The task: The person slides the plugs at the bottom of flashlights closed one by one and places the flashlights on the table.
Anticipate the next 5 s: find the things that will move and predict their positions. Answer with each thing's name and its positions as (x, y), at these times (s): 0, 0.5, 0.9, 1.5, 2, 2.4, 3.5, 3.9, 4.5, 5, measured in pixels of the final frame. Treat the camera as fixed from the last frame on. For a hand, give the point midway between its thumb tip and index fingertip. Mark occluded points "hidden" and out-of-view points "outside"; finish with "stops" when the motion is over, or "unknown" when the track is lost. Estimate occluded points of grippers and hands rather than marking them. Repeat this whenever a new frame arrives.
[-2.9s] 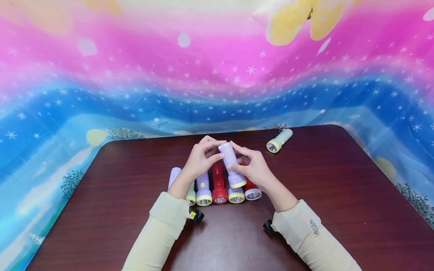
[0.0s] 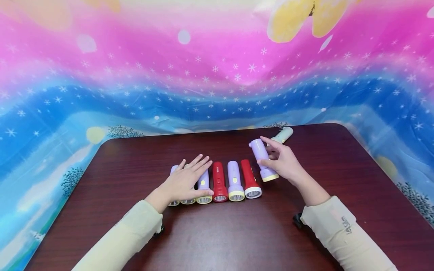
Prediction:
purple flashlight with yellow rim: (263, 160) (267, 166) (267, 171) (266, 175) stops
right hand: (263, 149) (263, 155) (262, 160) (259, 164) (258, 165) (260, 166) (290, 138) (292, 133) (289, 128) (285, 131)

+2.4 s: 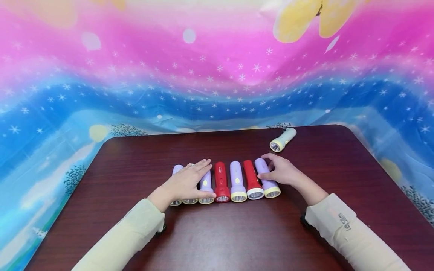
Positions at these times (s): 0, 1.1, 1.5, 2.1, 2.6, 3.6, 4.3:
pale green flashlight with yellow rim: (283, 139) (283, 139) (283, 139) (282, 139) (282, 141) (285, 145) (288, 149)
right hand: (263, 167) (294, 139) (295, 134) (292, 129) (288, 131) (289, 135) (291, 137)

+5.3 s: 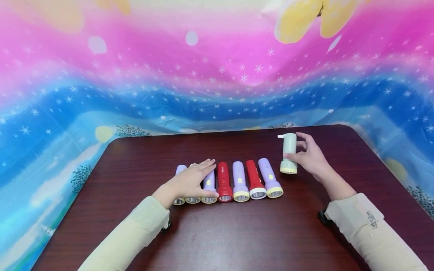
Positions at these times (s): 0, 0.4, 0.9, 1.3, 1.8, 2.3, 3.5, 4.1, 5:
pale green flashlight with yellow rim: (290, 153) (286, 155) (281, 157) (275, 156) (263, 156) (252, 159) (244, 162) (245, 158) (246, 158)
left hand: (219, 180) (219, 180) (220, 177) (223, 167) (230, 153) (237, 143) (239, 147) (240, 144) (244, 142)
right hand: (293, 143) (289, 145) (284, 148) (277, 147) (264, 147) (253, 151) (244, 153) stops

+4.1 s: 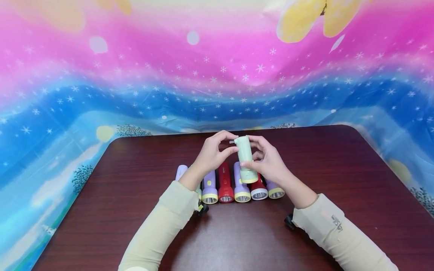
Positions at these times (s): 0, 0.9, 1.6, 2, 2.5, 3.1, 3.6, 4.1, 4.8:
pale green flashlight with yellow rim: (246, 159) (247, 158) (256, 158) (267, 159) (281, 156) (288, 163) (287, 168) (286, 170) (286, 173)
left hand: (241, 144) (245, 142) (254, 142) (264, 143) (277, 141) (283, 148) (283, 154) (281, 157) (280, 160)
right hand: (246, 151) (247, 151) (258, 150) (269, 150) (281, 147) (288, 155) (288, 160) (285, 162) (284, 165)

